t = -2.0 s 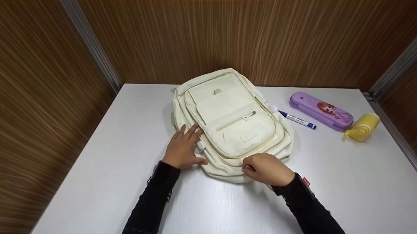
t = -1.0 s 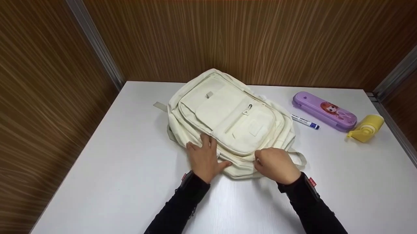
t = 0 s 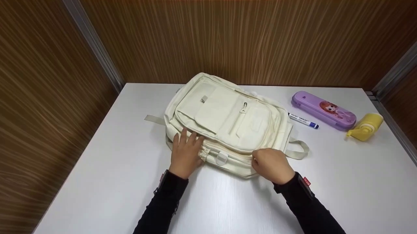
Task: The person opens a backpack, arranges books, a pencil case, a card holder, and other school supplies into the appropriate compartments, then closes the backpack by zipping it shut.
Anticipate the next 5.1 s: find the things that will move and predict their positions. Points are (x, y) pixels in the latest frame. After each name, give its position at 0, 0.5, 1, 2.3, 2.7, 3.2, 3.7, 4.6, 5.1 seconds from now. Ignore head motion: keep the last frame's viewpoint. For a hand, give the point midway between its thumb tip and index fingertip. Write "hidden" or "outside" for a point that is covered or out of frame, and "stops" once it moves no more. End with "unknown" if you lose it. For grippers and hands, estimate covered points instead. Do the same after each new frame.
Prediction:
left hand: (207, 150) (210, 150) (217, 154) (220, 154) (220, 154) (208, 146) (213, 143) (221, 160) (212, 155)
right hand: (263, 160) (252, 159) (251, 158) (249, 137) (266, 135) (256, 149) (254, 143) (254, 150) (238, 162)

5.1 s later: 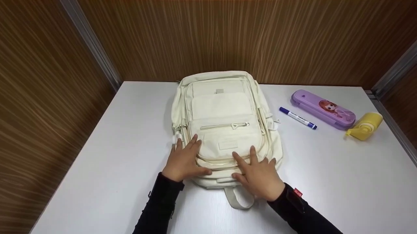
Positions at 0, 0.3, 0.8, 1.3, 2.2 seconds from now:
left hand: (210, 154) (217, 156) (228, 163) (227, 164) unknown
right hand: (236, 161) (247, 153) (316, 113) (364, 107) unknown

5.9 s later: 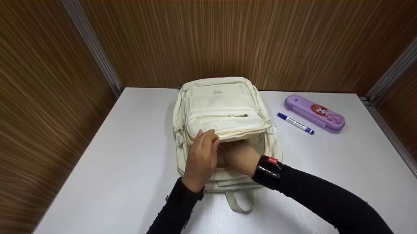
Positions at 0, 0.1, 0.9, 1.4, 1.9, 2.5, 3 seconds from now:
right hand: (225, 144) (231, 145) (323, 118) (329, 123) (327, 127) (328, 128) unknown

